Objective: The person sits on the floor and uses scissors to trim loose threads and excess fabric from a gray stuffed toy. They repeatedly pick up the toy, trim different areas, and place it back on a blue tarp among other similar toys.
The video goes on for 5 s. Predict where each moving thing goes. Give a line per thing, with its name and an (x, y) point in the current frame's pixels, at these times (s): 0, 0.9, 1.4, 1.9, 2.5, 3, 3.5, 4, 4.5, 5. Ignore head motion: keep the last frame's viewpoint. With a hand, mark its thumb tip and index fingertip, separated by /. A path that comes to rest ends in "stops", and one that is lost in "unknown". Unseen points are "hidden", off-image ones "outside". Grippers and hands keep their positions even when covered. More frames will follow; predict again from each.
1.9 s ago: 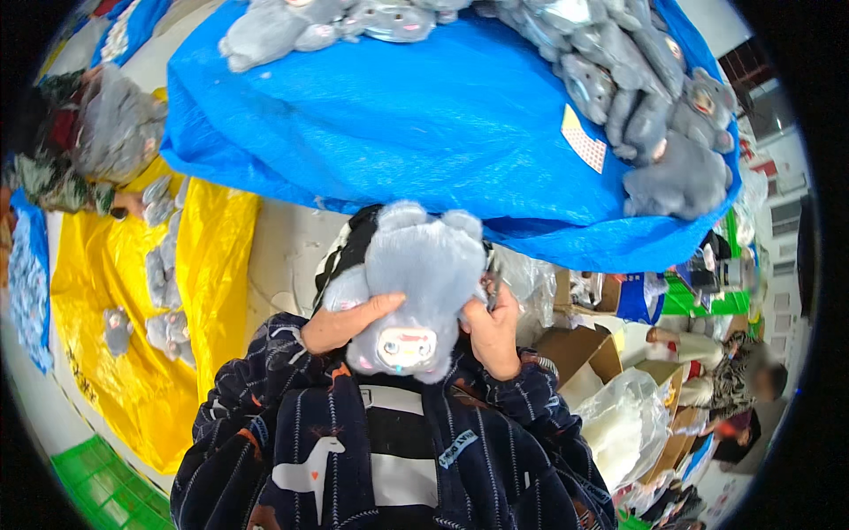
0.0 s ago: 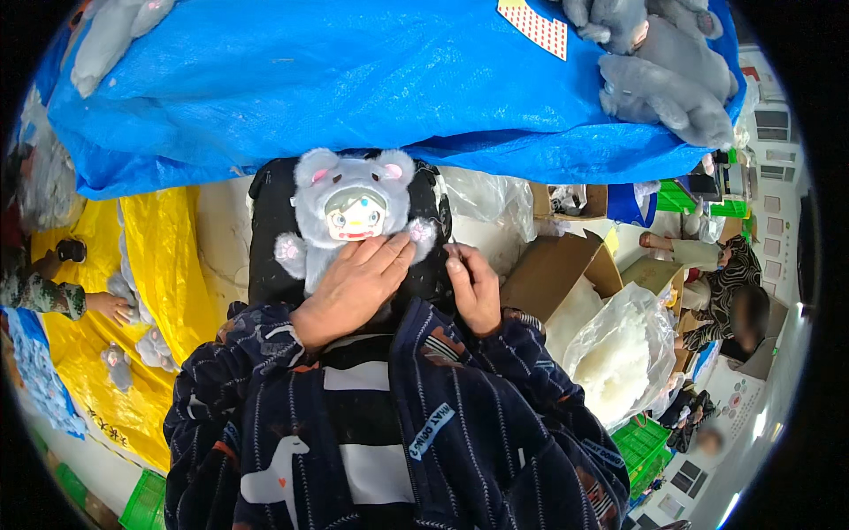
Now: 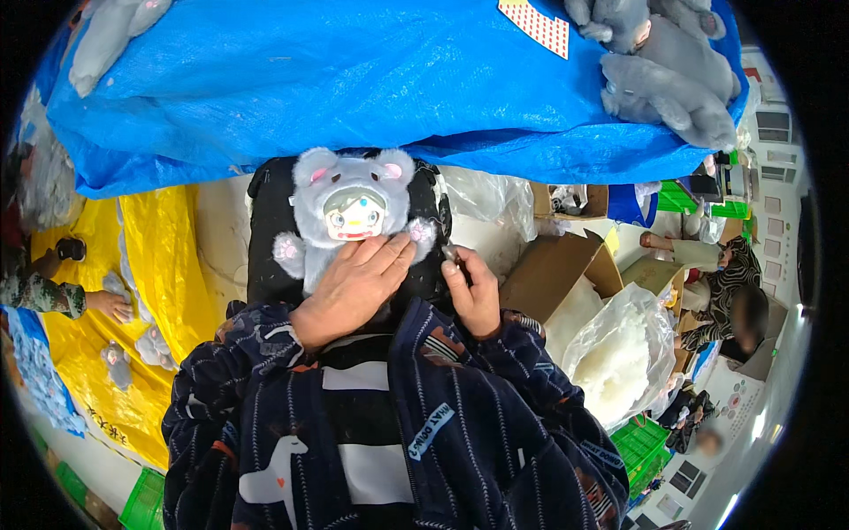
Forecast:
small thread scissors: (452, 254) (442, 243) (442, 237) (423, 223) (434, 243) (435, 234) (471, 239) (436, 295) (443, 242) (438, 241)
left hand: (397, 277)/(411, 246) (399, 275)/(417, 242) (398, 276)/(416, 245) (396, 277)/(416, 247) (396, 281)/(414, 251) (396, 278)/(415, 246) (394, 272)/(410, 240) (398, 266)/(408, 240) (394, 283)/(401, 255) (388, 294)/(392, 274)
right hand: (444, 263)/(451, 248) (432, 257)/(440, 245) (436, 250)/(448, 230) (425, 238)/(431, 212) (431, 237)/(437, 229) (427, 241)/(435, 230) (449, 242)/(450, 243) (413, 287)/(424, 285) (429, 254)/(433, 246) (427, 243)/(430, 230)

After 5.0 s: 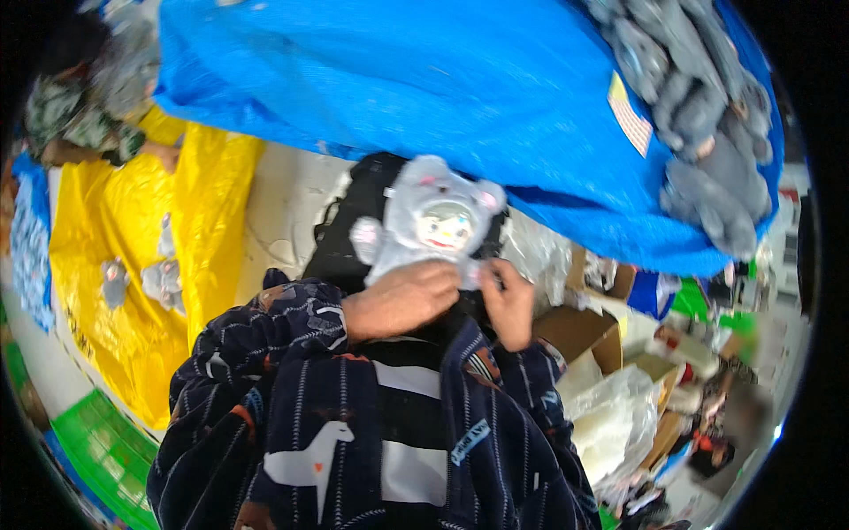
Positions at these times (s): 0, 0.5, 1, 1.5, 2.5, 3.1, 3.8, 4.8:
gray plush bear toy: (431, 236) (431, 239) (431, 237) (432, 236) (432, 241) (442, 255) (429, 282) (438, 308)
small thread scissors: (494, 274) (444, 270) (395, 256) (382, 263) (525, 267) (529, 254) (498, 303) (559, 355)
left hand: (441, 307)/(450, 290) (387, 257)/(389, 248) (385, 259)/(385, 253) (386, 261)/(383, 256) (374, 263)/(373, 252) (419, 214)/(425, 202) (385, 247)/(397, 237) (399, 318)/(407, 289)
right hand: (484, 273)/(489, 263) (427, 270)/(438, 253) (399, 265)/(407, 236) (388, 266)/(387, 245) (504, 285)/(512, 238) (502, 251)/(514, 229) (492, 298)/(500, 277) (526, 362)/(526, 338)

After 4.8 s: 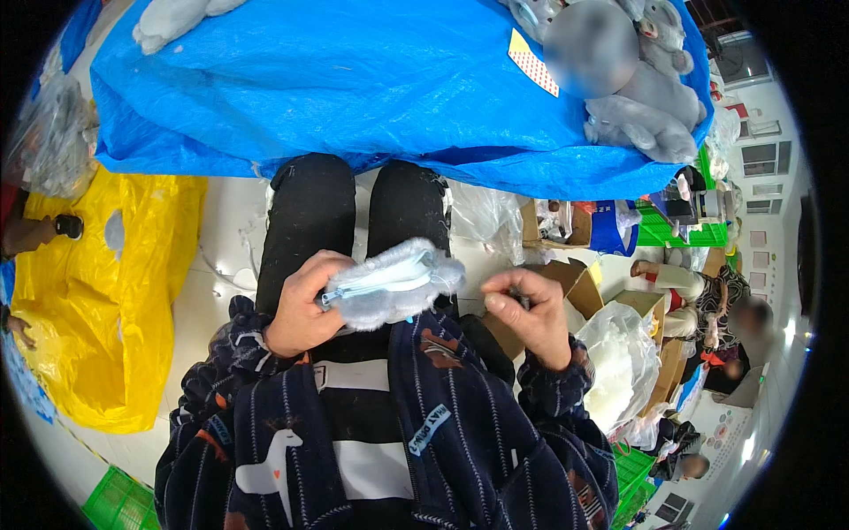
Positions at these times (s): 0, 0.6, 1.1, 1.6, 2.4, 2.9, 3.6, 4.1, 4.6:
gray plush bear toy: (391, 284) (408, 289) (411, 263) (411, 275) (98, 217) hidden hidden hidden hidden
small thread scissors: (517, 297) (470, 294) (398, 315) (458, 231) (626, 155) (717, 204) (446, 259) (435, 254) (433, 249)
gray plush bear toy: (639, 129) (639, 129) (639, 129) (639, 129) (644, 124) (624, 151) (390, 238) (386, 244) (385, 243)
left hand: (358, 302)/(358, 272) (374, 313)/(378, 286) (395, 302)/(392, 269) (392, 310)/(391, 288) (50, 302)/(53, 249) (248, 216)/(249, 179) (354, 264)/(351, 212) (367, 233)/(371, 219) (367, 228)/(372, 222)
right hand: (486, 311)/(481, 290) (468, 304)/(477, 287) (415, 323)/(406, 291) (446, 243)/(449, 232) (614, 155)/(624, 127) (676, 171)/(676, 158) (424, 246)/(417, 237) (438, 263)/(443, 228) (432, 267)/(437, 234)

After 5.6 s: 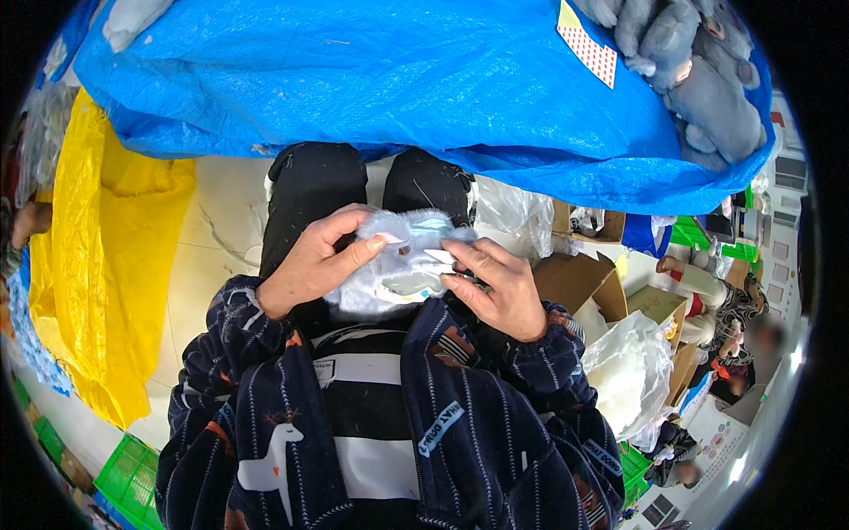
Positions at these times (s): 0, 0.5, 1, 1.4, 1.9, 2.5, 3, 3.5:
small thread scissors: (442, 262) (434, 261) (458, 262) (536, 244) (471, 266) (528, 262) (404, 287) (381, 270)
gray plush bear toy: (398, 262) (394, 264) (396, 265) (399, 263) (395, 262) (391, 260) (376, 263) (340, 276)
left hand: (382, 244)/(390, 234) (387, 248)/(391, 235) (393, 246)/(394, 237) (389, 232)/(389, 230) (389, 225)/(387, 226) (309, 241)/(337, 233) (345, 276)/(352, 252) (345, 287)/(352, 273)
right hand: (446, 284)/(447, 246) (446, 280)/(443, 245) (447, 279)/(443, 250) (506, 256)/(500, 221) (448, 253)/(459, 261) (504, 260)/(503, 264) (404, 296)/(407, 261) (388, 284)/(380, 247)

